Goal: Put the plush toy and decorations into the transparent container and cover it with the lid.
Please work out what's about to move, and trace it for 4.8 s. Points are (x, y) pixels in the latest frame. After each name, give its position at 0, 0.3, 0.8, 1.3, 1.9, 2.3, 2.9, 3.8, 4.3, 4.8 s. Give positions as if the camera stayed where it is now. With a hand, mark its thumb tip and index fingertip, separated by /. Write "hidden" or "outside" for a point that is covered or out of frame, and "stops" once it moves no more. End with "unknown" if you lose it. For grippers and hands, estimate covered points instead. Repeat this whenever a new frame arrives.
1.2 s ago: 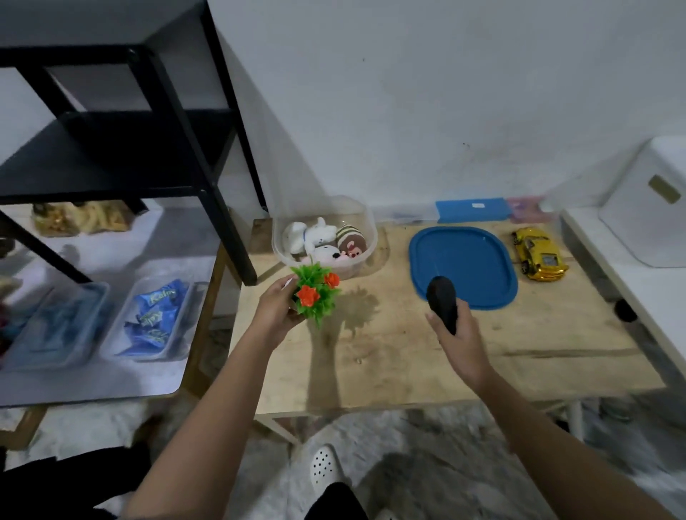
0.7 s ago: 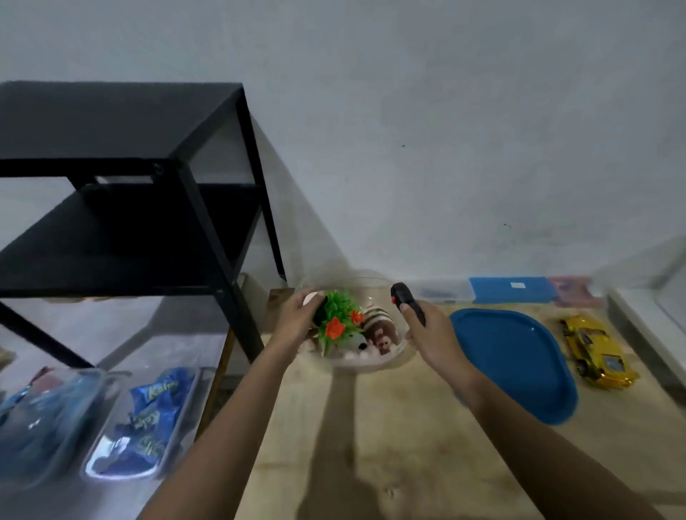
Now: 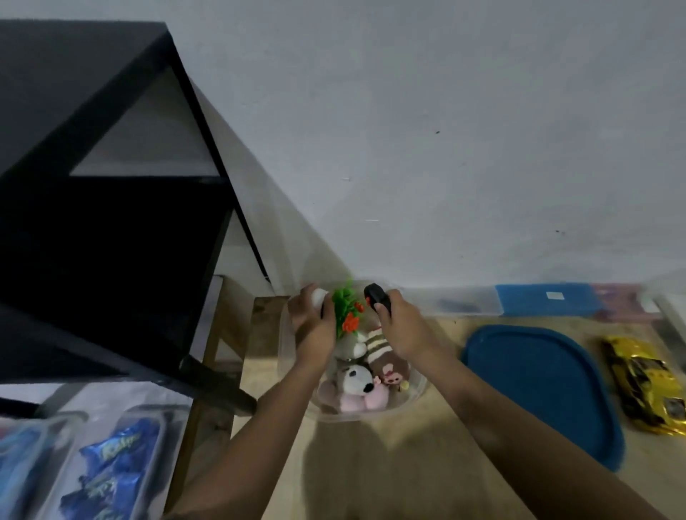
black oblong object: (377, 299) (372, 302) (375, 306) (378, 314) (378, 314) (378, 314) (378, 314) hidden hidden hidden
blue plastic lid: (544, 391) (544, 391) (544, 391) (544, 391) (544, 391) (531, 396) (536, 382) (352, 351) (352, 345) (353, 345)
left hand: (326, 294)/(315, 285) (329, 310)/(312, 289) (348, 318)/(338, 293) (352, 335)/(341, 298) (429, 336)/(423, 291) (510, 407)/(468, 376) (480, 405)/(469, 354) (303, 374)/(278, 346) (303, 364)/(279, 333) (325, 341)/(291, 304)
right hand: (380, 300)/(384, 303) (383, 322)/(376, 302) (362, 350)/(374, 296) (374, 368)/(386, 317) (490, 348)/(493, 308) (590, 441)/(623, 409) (598, 452)/(624, 415) (415, 360)/(420, 360) (414, 351)/(419, 352) (403, 334)/(406, 300)

